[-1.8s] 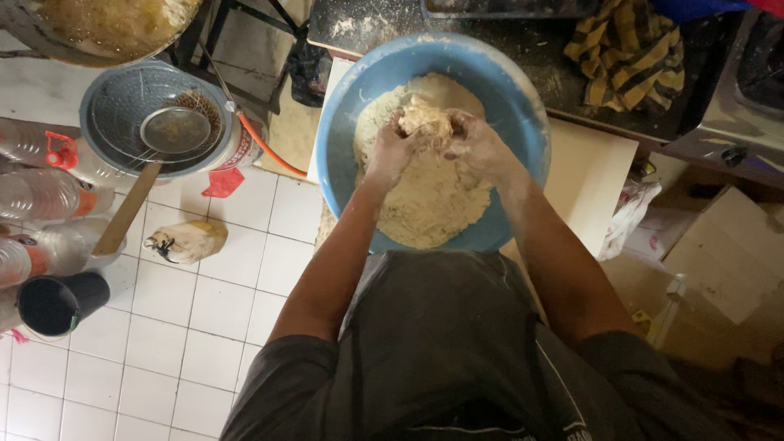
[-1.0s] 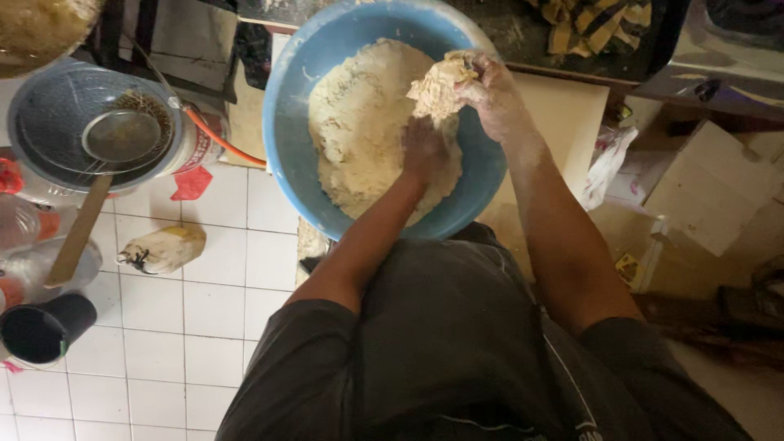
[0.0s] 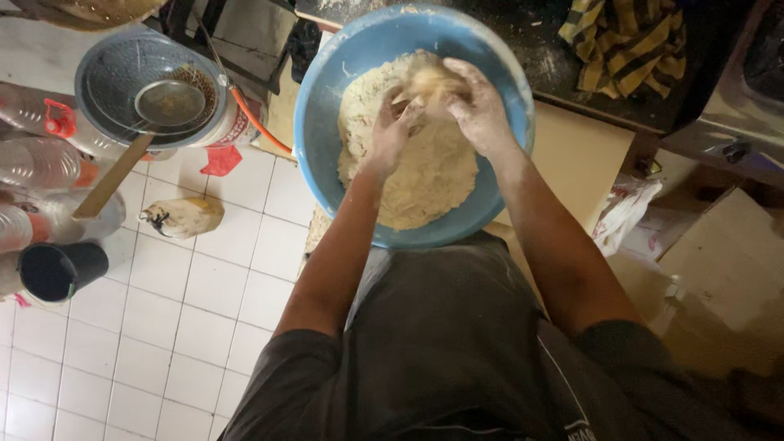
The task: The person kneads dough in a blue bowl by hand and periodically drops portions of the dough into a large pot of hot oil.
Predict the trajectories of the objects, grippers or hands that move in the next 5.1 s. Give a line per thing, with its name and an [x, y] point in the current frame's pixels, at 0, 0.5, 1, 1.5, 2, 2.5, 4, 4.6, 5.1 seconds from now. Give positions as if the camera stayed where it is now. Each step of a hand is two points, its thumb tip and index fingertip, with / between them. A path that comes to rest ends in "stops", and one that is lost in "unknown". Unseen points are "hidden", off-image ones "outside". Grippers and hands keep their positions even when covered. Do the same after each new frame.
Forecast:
flour-coated dough lump: [430, 86] [375, 134] [351, 128] [353, 134] [358, 124] [378, 122] hidden [420, 85] [434, 76]
small flour-coated dough piece: hidden hidden [447, 154] [447, 99] hidden hidden [484, 104] [475, 95] [461, 77]
left hand: [416, 103]/[402, 86] [378, 135]/[370, 121] [348, 129]/[334, 119] [356, 132]/[342, 121] [365, 134]/[357, 131] [373, 127]/[373, 123] [435, 147]/[422, 110] [413, 101]/[406, 72] [427, 85]/[408, 80]
right hand: [454, 106]/[451, 74] [417, 155]/[418, 154] [434, 160]/[425, 146] [453, 107]/[462, 92] [419, 152]/[418, 149] [434, 151]/[435, 136] [485, 109]/[489, 100] [481, 100]/[483, 92] [458, 75]/[472, 63]

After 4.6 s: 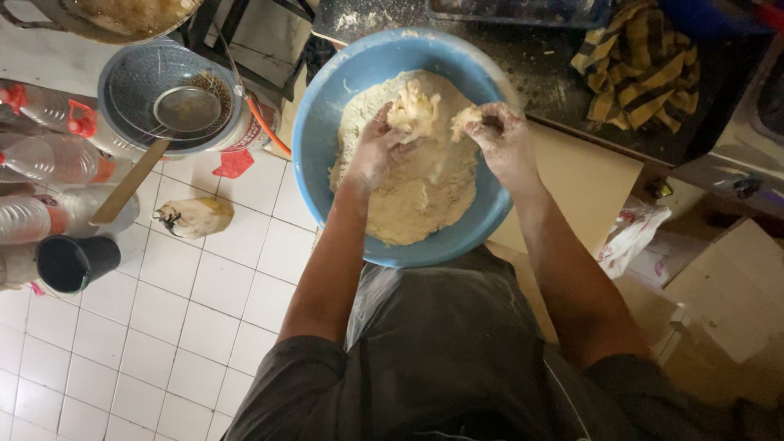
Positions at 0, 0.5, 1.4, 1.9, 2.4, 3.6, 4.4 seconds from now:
flour-coated dough lump: [414, 110] [431, 99] [428, 107] hidden hidden [380, 161] [370, 173]
small flour-coated dough piece: [467, 121] [456, 101] outside outside outside hidden hidden
left hand: [406, 125]/[401, 96] [423, 107]/[405, 102] [414, 106]/[412, 111] [397, 157]/[399, 160] [397, 152]/[397, 149] [385, 169]/[370, 142] [366, 172]/[357, 144]
right hand: [472, 127]/[474, 119] [454, 99]/[468, 88] outside unknown

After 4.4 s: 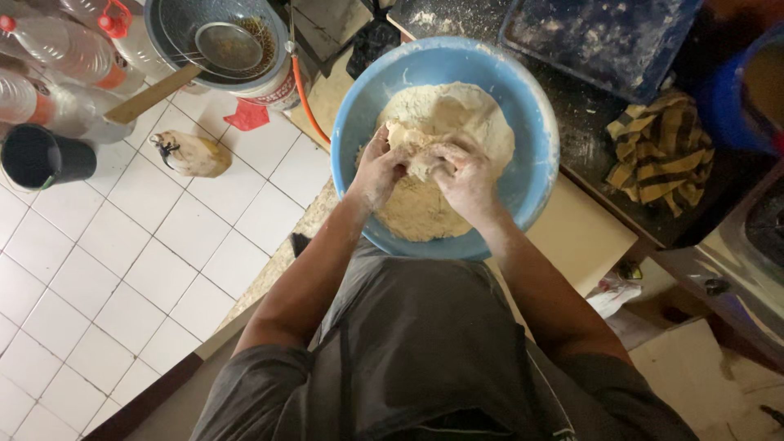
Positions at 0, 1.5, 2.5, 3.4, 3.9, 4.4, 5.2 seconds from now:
flour-coated dough lump: [416, 149] outside hidden hidden hidden hidden hidden
flour-coated dough lump: hidden hidden hidden hidden [500, 149] [521, 153] [520, 129]
left hand: [411, 148]/[410, 120] outside [265, 186]/[262, 180] [481, 153]/[451, 140] [477, 120]/[485, 125] [491, 105]/[489, 106] [499, 129]/[501, 126]
right hand: [434, 166]/[430, 153] outside outside [492, 196]/[501, 199] [514, 162]/[506, 155] [539, 137]/[529, 134] [540, 142]/[540, 131]

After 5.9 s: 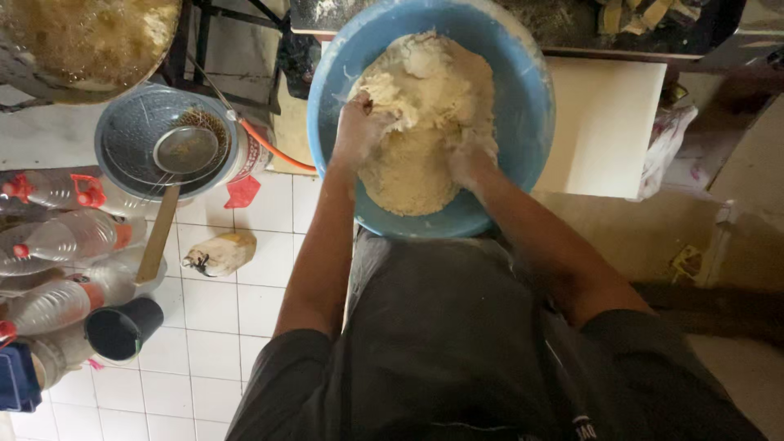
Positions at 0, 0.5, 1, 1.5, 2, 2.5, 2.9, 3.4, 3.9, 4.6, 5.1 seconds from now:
flour-coated dough lump: [383, 98] [450, 126] [415, 112] [460, 116] [406, 110] [382, 109] [381, 120] [415, 110] [407, 112] [396, 97] [371, 120]
left hand: [397, 115]/[384, 92] [433, 130]/[435, 118] [407, 117]/[404, 101] [428, 126]/[420, 111] [413, 131]/[408, 113] [380, 115]/[379, 103] [348, 121]/[347, 117] [386, 119]/[392, 115] [408, 142]/[396, 116] [372, 117]/[378, 109] [363, 132]/[370, 128]
right hand: [456, 162]/[461, 136] [462, 132]/[464, 107] [445, 112]/[459, 103] [461, 137]/[452, 109] [454, 127]/[450, 111] [470, 62]/[461, 81] [428, 79]/[407, 86] [436, 99]/[424, 92] [418, 116]/[411, 107] [421, 110]/[422, 96] [427, 56]/[435, 51]

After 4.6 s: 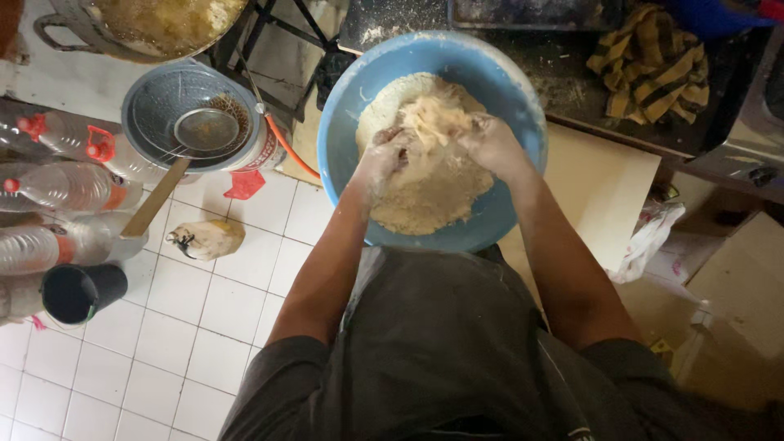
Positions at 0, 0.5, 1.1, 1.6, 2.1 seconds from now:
flour-coated dough lump: [432, 123] [404, 137] [383, 131] [393, 139] [395, 137]
left hand: [406, 134]/[412, 129] [394, 146]/[401, 143] [379, 141]/[380, 113] [378, 141]/[376, 136] [390, 137]/[385, 136]
right hand: [453, 138]/[456, 127] [468, 95]/[475, 94] [451, 151]/[447, 139] [434, 135]/[439, 123] [460, 138]/[450, 121]

